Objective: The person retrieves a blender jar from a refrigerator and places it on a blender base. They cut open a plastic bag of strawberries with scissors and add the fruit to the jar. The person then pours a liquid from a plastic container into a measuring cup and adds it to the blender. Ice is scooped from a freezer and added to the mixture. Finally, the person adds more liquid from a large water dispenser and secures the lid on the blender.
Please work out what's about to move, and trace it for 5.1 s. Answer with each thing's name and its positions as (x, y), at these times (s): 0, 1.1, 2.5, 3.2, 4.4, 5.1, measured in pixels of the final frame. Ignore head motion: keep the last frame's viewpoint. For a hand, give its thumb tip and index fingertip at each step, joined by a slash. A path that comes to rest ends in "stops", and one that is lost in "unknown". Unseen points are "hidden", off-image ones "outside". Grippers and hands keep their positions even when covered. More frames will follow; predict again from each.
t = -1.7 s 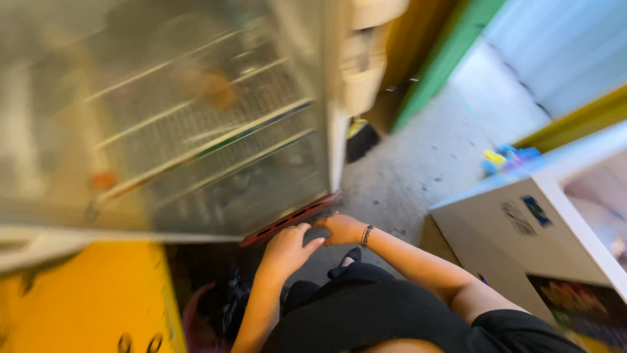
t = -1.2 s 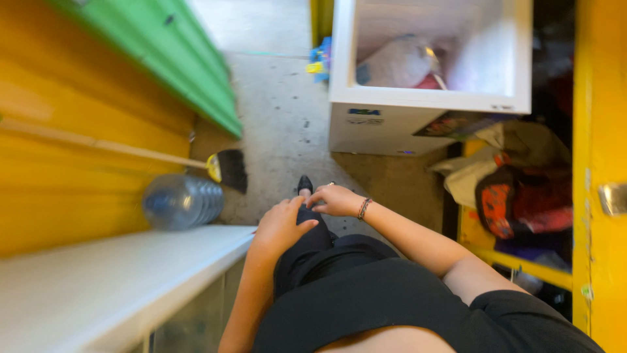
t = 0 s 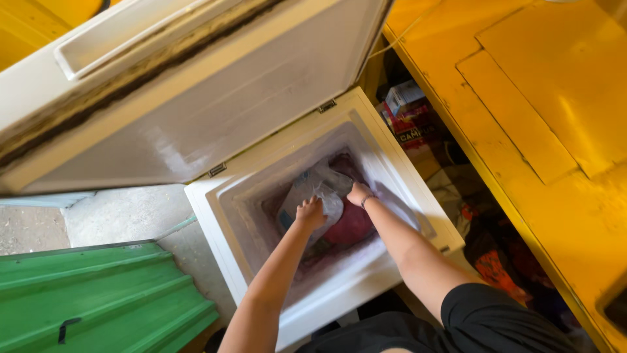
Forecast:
plastic bag of ice: (312, 196) (309, 199) (250, 265) (249, 300) (308, 220) (355, 217)
metal ice scoop: (339, 182) (350, 187) (298, 266) (302, 208) (328, 171) (392, 198)
left hand: (328, 222)/(321, 201) (319, 207)/(316, 203) (275, 276)/(265, 286) (272, 313)/(255, 330) (321, 238)/(304, 243) (363, 242)/(353, 231)
right hand: (345, 196)/(350, 187) (353, 210)/(356, 210) (338, 269)/(342, 274) (321, 236)/(328, 242) (344, 215)/(351, 210) (430, 224)/(432, 220)

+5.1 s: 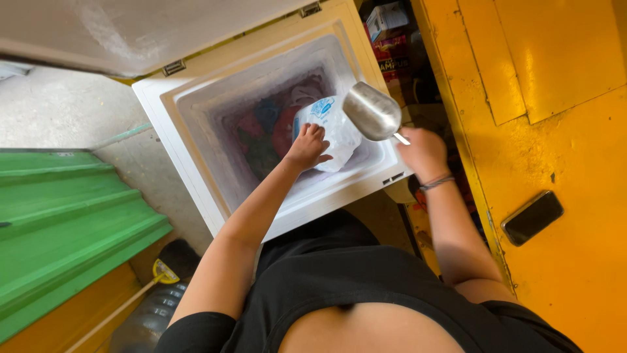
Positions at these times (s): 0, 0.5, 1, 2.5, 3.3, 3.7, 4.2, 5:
metal ice scoop: (372, 112) (358, 141) (361, 141) (362, 146) (364, 146) (367, 147) (363, 146) (356, 143)
left hand: (330, 159)/(322, 148) (331, 143)/(320, 147) (335, 162)/(326, 151) (349, 164)/(335, 140) (330, 162)/(327, 154) (342, 162)/(329, 135) (332, 130)/(334, 112) (333, 146)/(332, 126)
right hand: (398, 145)/(400, 142) (384, 149)/(384, 150) (383, 152)/(382, 153) (380, 161)/(382, 155) (378, 163)/(380, 159) (382, 163)/(384, 160) (377, 163)/(380, 166) (375, 156)/(380, 158)

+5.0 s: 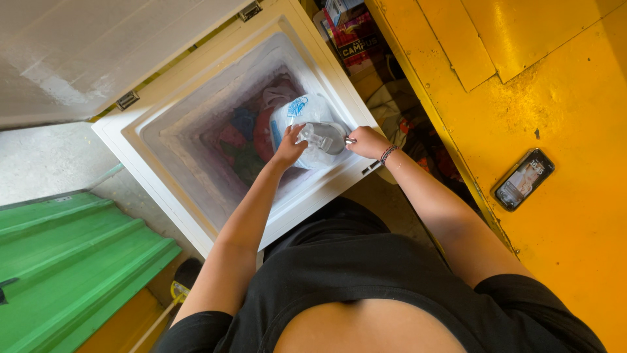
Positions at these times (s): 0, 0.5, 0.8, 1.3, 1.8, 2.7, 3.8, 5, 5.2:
plastic bag of ice: (306, 127) (307, 127) (309, 129) (305, 130) (307, 128) (308, 133) (320, 129) (320, 129) hidden
metal ice scoop: (326, 137) (324, 136) (332, 141) (325, 137) (330, 138) (328, 137) (324, 134) outside outside
left hand: (307, 143)/(302, 123) (309, 156)/(290, 124) (315, 152)/(285, 121) (316, 161)/(285, 133) (293, 143)/(290, 109) (305, 116)/(301, 114) (291, 111)/(290, 110) (438, 337)/(440, 331) outside
right hand: (348, 147)/(354, 148) (347, 148)/(353, 149) (353, 150)/(356, 147) (348, 148)/(349, 145) (349, 149)/(353, 151) (343, 153)/(349, 155) (348, 156)/(354, 159) outside outside

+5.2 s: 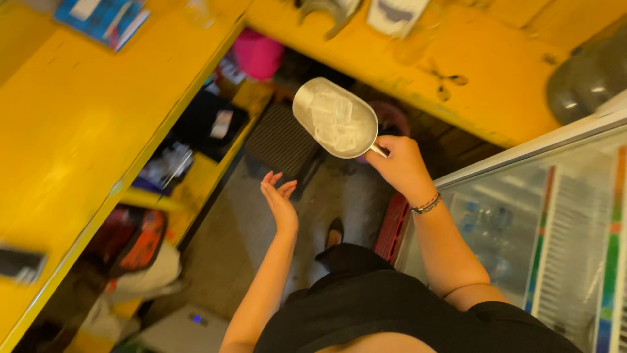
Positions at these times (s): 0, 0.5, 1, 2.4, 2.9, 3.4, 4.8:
metal ice scoop: (335, 118) outside outside outside outside outside outside
left hand: (263, 183)/(271, 171) (388, 33)/(377, 17) outside unknown
right hand: (366, 150)/(371, 147) outside outside outside outside outside outside

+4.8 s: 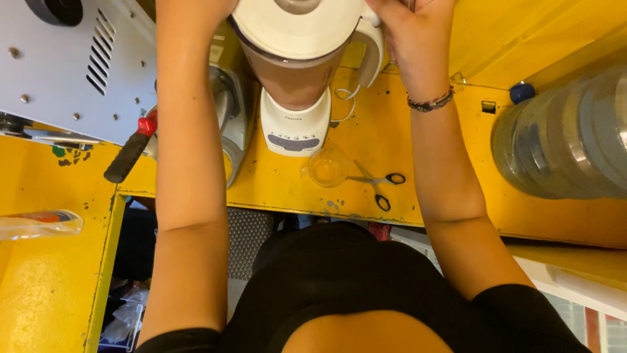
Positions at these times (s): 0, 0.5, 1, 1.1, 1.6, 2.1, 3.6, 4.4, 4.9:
metal ice scoop: (402, 4) (399, 2) (380, 44) (346, 68) (252, 265) outside outside outside outside
white blender lid: (297, 20) (298, 18) (286, 41) (286, 41) (286, 41) hidden hidden hidden hidden
right hand: outside/(390, 7) outside/(378, 3) (393, 85)/(396, 73) (395, 121)/(393, 100) (300, 260)/(283, 239) outside outside outside outside

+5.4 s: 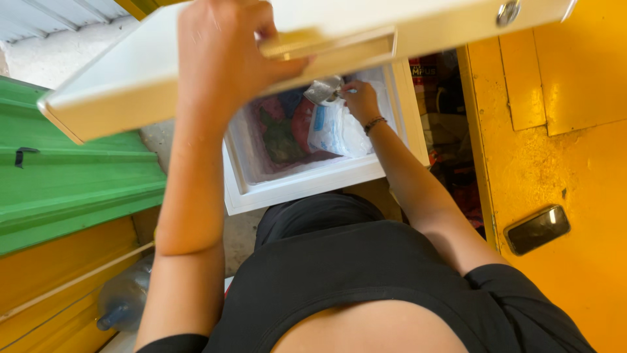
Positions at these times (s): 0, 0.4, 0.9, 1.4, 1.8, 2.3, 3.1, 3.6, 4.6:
white chest freezer lid: (305, 44) (319, 73) (312, 107) (310, 95) (344, 96) (344, 96) hidden hidden hidden
right hand: (342, 90)/(345, 90) (350, 99)/(345, 101) (331, 194)/(322, 200) (341, 210)/(330, 205) (356, 224)/(350, 216) (366, 315)/(370, 300) outside outside outside

